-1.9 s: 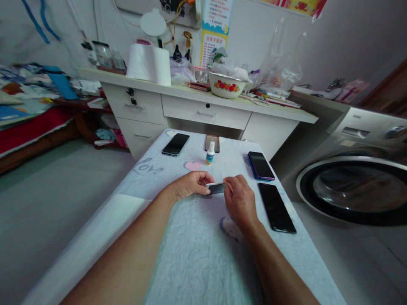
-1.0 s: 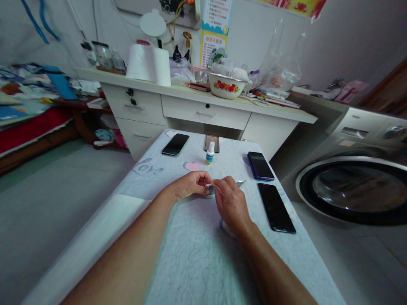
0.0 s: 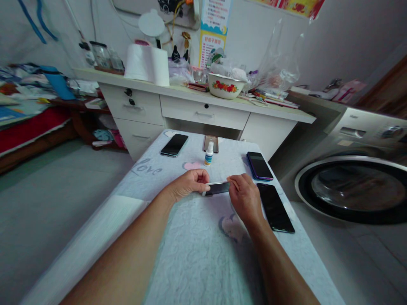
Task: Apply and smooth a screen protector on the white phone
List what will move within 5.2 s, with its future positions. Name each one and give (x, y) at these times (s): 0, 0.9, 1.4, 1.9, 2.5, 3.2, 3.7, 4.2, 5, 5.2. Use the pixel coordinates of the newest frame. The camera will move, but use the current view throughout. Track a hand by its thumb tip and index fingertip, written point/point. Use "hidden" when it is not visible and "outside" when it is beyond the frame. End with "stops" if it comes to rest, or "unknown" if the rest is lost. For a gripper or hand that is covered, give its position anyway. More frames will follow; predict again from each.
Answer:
white phone: (219, 188) (221, 187) (223, 187) (222, 187) (225, 187) (231, 180) (227, 181) (221, 183) stops
left hand: (211, 190)/(206, 184) (211, 189)/(206, 183) (211, 189)/(206, 184) (211, 190)/(206, 184) (211, 188)/(207, 183) (214, 184)/(212, 181) (214, 188)/(212, 186) (218, 194)/(214, 190) (223, 182)/(225, 180) (223, 181)/(224, 179)
right hand: (233, 183)/(228, 181) (244, 179)/(239, 177) (246, 178)/(242, 177) (245, 184)/(240, 183) (247, 181)/(242, 181) (252, 175)/(249, 172) (246, 177)/(240, 170) (237, 181)/(229, 173) stops

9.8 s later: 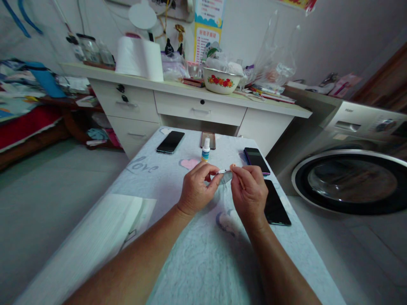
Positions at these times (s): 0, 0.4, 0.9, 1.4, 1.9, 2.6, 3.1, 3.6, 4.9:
right hand: (236, 174)/(231, 167) (229, 178)/(221, 171) (236, 173)/(231, 168) (228, 178)/(222, 170) (236, 173)/(231, 167) (240, 171)/(236, 167) stops

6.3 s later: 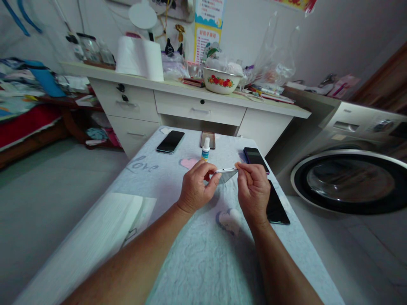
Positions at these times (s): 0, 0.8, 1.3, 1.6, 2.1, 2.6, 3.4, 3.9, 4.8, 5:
white phone: (226, 175) (223, 173) (223, 173) (222, 174) (227, 174) (222, 174) (219, 176) (219, 177) (217, 178) (220, 176)
left hand: (218, 175)/(217, 176) (216, 172)/(214, 173) (215, 171)/(214, 172) (215, 171)/(214, 171) (216, 174)/(216, 173) (211, 174)/(211, 175) (215, 177)/(215, 175) (211, 180)/(212, 181) stops
right hand: (241, 170)/(237, 166) (238, 172)/(233, 169) (235, 173)/(230, 169) (236, 173)/(231, 169) (241, 171)/(235, 168) (236, 172)/(231, 168) (230, 173)/(224, 171) (230, 174)/(224, 170) (223, 176)/(217, 174) (219, 179)/(211, 175)

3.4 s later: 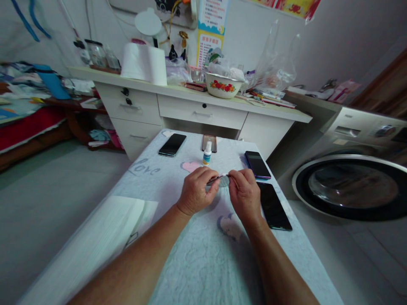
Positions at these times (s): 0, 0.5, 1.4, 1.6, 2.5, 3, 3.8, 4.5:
left hand: (217, 181)/(218, 180) (213, 184)/(214, 185) stops
right hand: (233, 178)/(226, 176) (232, 179)/(226, 175) (226, 181)/(219, 179) (221, 184)/(213, 180) (245, 175)/(239, 173) (247, 174)/(242, 173) (220, 182)/(212, 180) (238, 176)/(232, 173)

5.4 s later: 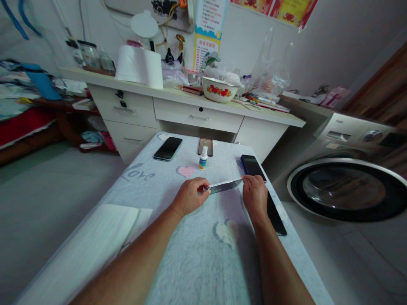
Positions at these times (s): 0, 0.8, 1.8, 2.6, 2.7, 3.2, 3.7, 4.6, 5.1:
white phone: (225, 186) (217, 185) (203, 208) (205, 216) stops
white paper towel: (92, 250) (92, 250) (92, 250) (92, 250) (92, 250) (92, 250) (92, 250) (92, 250) (84, 284)
left hand: (208, 192)/(209, 192) (202, 178)/(204, 177) (203, 182)/(202, 184) (204, 185)/(207, 189) (204, 185)/(207, 188) (202, 185)/(206, 187) (201, 178)/(208, 176) (124, 240)/(114, 209) (110, 239)/(107, 206)
right hand: (246, 179)/(241, 178) (240, 186)/(236, 184) (223, 226)/(223, 227) (216, 203)/(212, 205) (216, 207)/(212, 209) (213, 210)/(209, 211) (213, 194)/(210, 196) (210, 198)/(206, 200) (210, 199)/(206, 201)

